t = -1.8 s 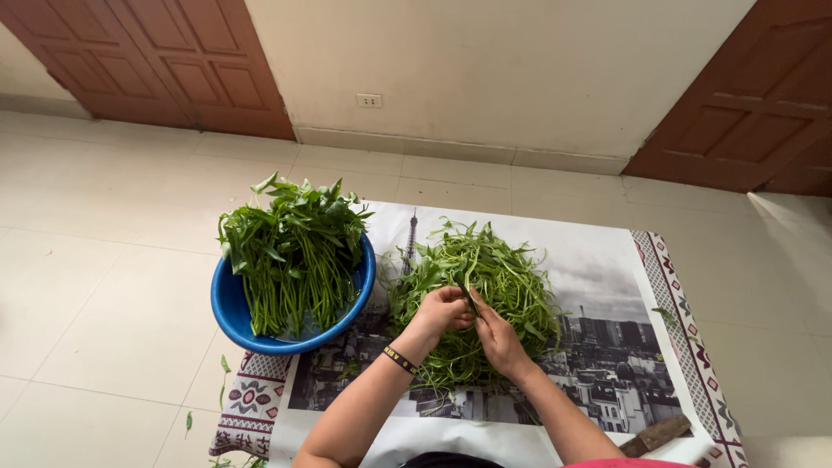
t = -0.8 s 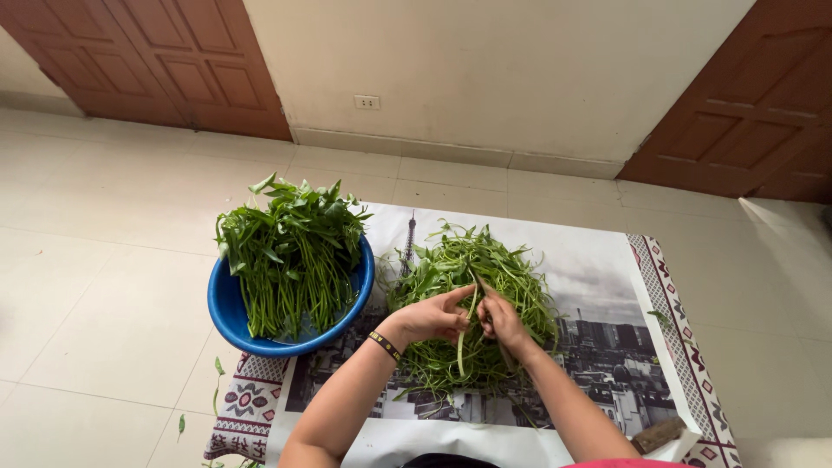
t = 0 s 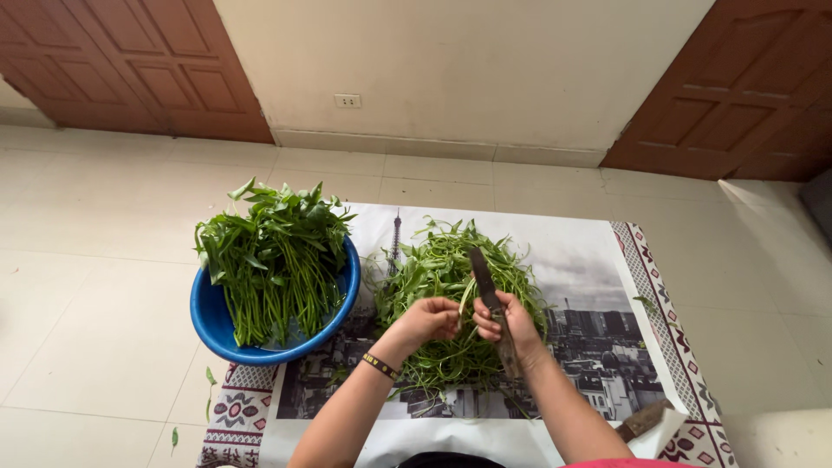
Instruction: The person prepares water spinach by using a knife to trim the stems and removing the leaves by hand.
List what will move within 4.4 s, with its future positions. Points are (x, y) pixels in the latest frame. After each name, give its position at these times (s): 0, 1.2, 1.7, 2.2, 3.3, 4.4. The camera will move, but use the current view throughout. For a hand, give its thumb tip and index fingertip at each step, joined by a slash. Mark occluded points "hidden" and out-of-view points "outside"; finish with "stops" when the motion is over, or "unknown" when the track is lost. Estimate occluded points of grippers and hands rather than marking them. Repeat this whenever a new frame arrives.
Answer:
dark-bladed knife with wooden handle: (495, 309) (467, 318) (504, 278) (533, 289) (470, 307) (496, 316)
water spinach stem: (465, 296) (457, 291) (477, 284) (482, 289) (452, 263) (473, 305)
left hand: (456, 313)/(462, 311) (455, 307)/(456, 288) (467, 295)/(465, 247) (476, 304)/(480, 302) (451, 273)/(458, 267) (467, 323)/(475, 285)
right hand: (495, 294)/(475, 286) (471, 315)/(462, 285) (500, 275)/(493, 258) (522, 300)/(517, 267) (471, 313)/(464, 275) (487, 302)/(481, 275)

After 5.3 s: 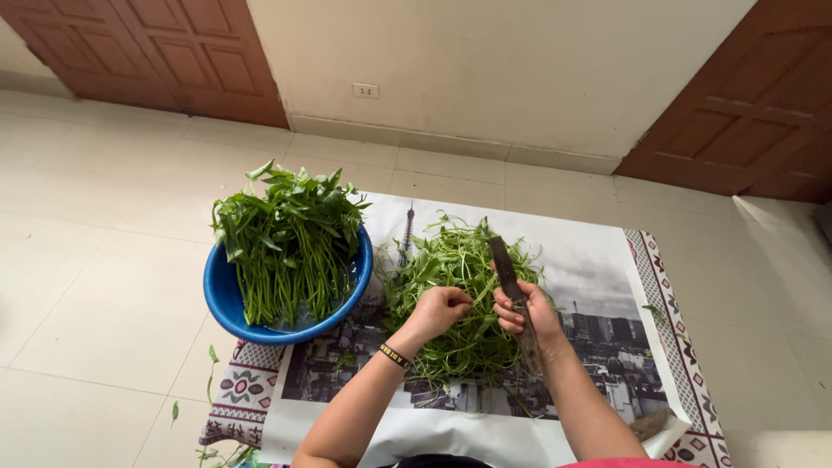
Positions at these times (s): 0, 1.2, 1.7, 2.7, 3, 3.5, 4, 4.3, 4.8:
dark-bladed knife with wooden handle: (516, 300) (486, 318) (492, 312) (496, 291) (491, 316) (506, 326) (477, 334) stops
water spinach stem: hidden hidden hidden (276, 267) (427, 272) (474, 299) (466, 294) (467, 298) (470, 300)
left hand: (467, 308)/(470, 302) (478, 302)/(481, 297) (476, 320)/(479, 274) (298, 290)/(291, 294) (424, 287)/(423, 285) (469, 320)/(470, 317) (457, 290)/(462, 293) (461, 292)/(464, 295) (462, 314)/(469, 310)
right hand: (515, 282)/(490, 267) (490, 327)/(485, 292) (492, 300)/(480, 307) (499, 307)/(491, 271) (489, 309)/(474, 293) (506, 304)/(480, 294) (481, 347)/(474, 307) (478, 346)/(470, 307) (480, 339)/(474, 302)

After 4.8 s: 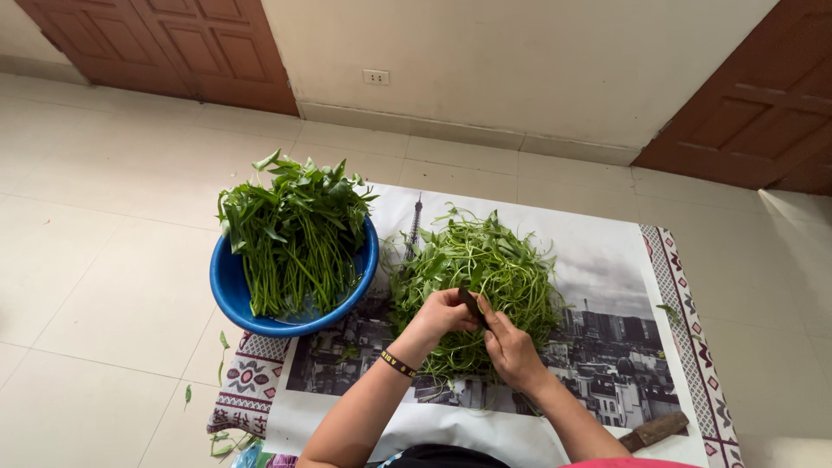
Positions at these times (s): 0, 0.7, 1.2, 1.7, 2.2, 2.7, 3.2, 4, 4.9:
dark-bladed knife with wooden handle: (485, 325) (515, 312) (528, 313) (510, 308) (483, 324) (483, 322) (498, 316) (519, 295) (507, 313)
water spinach stem: (480, 292) (499, 280) (440, 255) (479, 292) (475, 283) (477, 285) (483, 296) hidden hidden
water spinach stem: hidden hidden hidden hidden hidden hidden hidden (283, 253) (475, 290)
left hand: (472, 306)/(479, 303) (474, 300)/(482, 279) (435, 260)/(436, 258) (474, 306)/(475, 302) (471, 282)/(473, 284) (471, 298)/(477, 296) (478, 319)/(483, 285) (290, 269)/(293, 270) (472, 312)/(475, 312)
right hand: (490, 332)/(484, 295) (514, 295)/(503, 286) (537, 298)/(520, 290) (515, 293)/(506, 305) (486, 335)/(480, 299) (487, 330)/(482, 294) (495, 308)/(491, 282) (511, 294)/(518, 273) (509, 298)/(490, 310)

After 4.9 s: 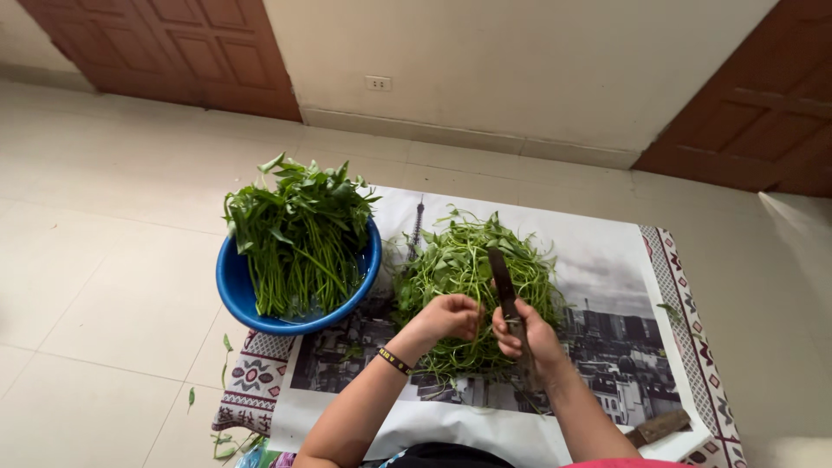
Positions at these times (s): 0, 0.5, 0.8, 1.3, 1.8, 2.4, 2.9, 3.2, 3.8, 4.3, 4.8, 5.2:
dark-bladed knife with wooden handle: (512, 316) (489, 337) (486, 340) (484, 332) (483, 331) (494, 317) (528, 304) (517, 310) (489, 327) (513, 315) (521, 304) (593, 292)
water spinach stem: hidden hidden hidden hidden hidden hidden hidden (288, 258) (417, 276) (477, 296) (496, 304) (496, 302)
left hand: (477, 315)/(480, 315) (473, 287)/(481, 285) (474, 294)/(480, 292) (475, 308)/(484, 308) (471, 313)/(479, 309) (475, 334)/(480, 294) (353, 262)/(354, 257) (298, 273)/(297, 271) (429, 297)/(429, 296) (471, 329)/(470, 323) (480, 333)/(484, 335) (485, 330)/(489, 333)
right hand: (514, 301)/(495, 313) (492, 352)/(487, 310) (491, 353)/(485, 311) (489, 345)/(485, 305) (485, 339)/(479, 301) (495, 313)/(486, 292) (530, 294)/(522, 276) (519, 298)/(513, 278) (490, 312)/(470, 298) (517, 296)/(503, 308) (527, 292)/(509, 298) (612, 281)/(588, 281)

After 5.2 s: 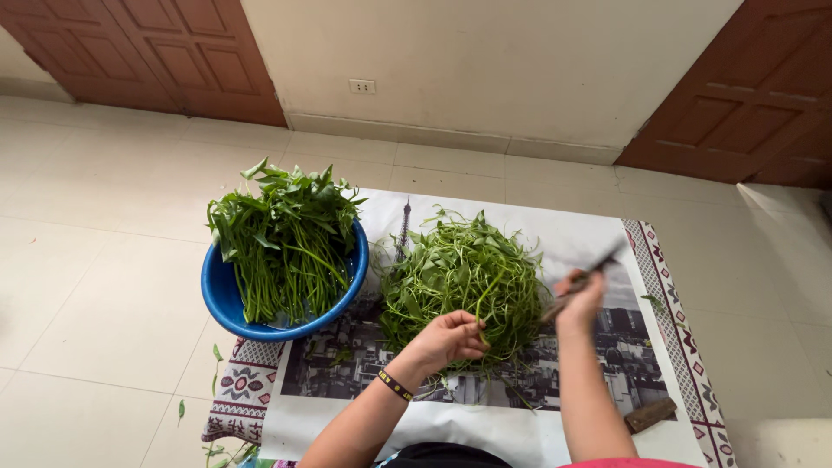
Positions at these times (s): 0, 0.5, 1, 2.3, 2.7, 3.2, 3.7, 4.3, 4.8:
dark-bladed knife with wooden handle: (580, 282) (472, 335) (472, 326) (477, 319) (482, 317) (487, 316) (460, 333) (475, 327) (468, 318)
water spinach stem: (485, 296) (460, 283) (469, 285) (469, 293) (472, 299) (463, 293) (450, 287) (458, 293) (458, 295)
left hand: (475, 325)/(479, 328) (452, 296)/(458, 297) (456, 307)/(465, 306) (470, 314)/(474, 305) (470, 330)/(467, 292) (455, 305)/(460, 297) (448, 307)/(451, 298) (456, 319)/(459, 296) (457, 313)/(458, 301)
right hand: (598, 270)/(574, 272) (482, 346)/(468, 308) (476, 337)/(467, 297) (481, 327)/(474, 289) (481, 312)/(477, 281) (491, 310)/(480, 303) (466, 344)/(456, 304) (474, 329)/(466, 293) (470, 330)/(464, 292)

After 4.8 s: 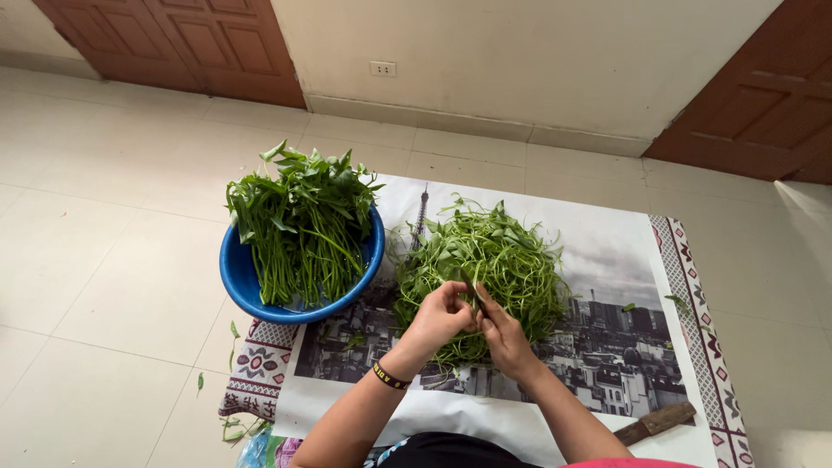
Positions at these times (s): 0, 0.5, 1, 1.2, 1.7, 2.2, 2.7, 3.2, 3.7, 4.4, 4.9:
dark-bladed knife with wooden handle: (482, 309) (481, 310) (516, 270) (525, 262) (529, 268) (529, 289) (503, 314) (495, 315) (477, 293) (492, 264) (501, 243)
water spinach stem: (473, 286) (470, 284) (507, 269) (511, 259) hidden hidden hidden hidden hidden hidden hidden
water spinach stem: hidden hidden hidden hidden (332, 227) (466, 215) (486, 248) (478, 255) (470, 264) (487, 267) (515, 252)
left hand: (471, 304)/(474, 292) (468, 294)/(471, 291) (503, 302)/(509, 234) (481, 270)/(489, 232) (365, 242)/(361, 247) (489, 251)/(495, 253) (487, 268)/(495, 271) (481, 304)/(489, 299) (478, 313)/(482, 288) (487, 332)/(490, 276) (492, 331)/(507, 266)
right hand: (485, 322)/(480, 284) (483, 322)/(477, 284) (523, 255)/(505, 268) (520, 251)/(514, 240) (519, 261)/(517, 234) (531, 284)/(521, 267) (506, 326)/(501, 284) (501, 329)/(492, 284) (492, 307)/(475, 269) (495, 272)/(486, 247) (504, 252)/(498, 235)

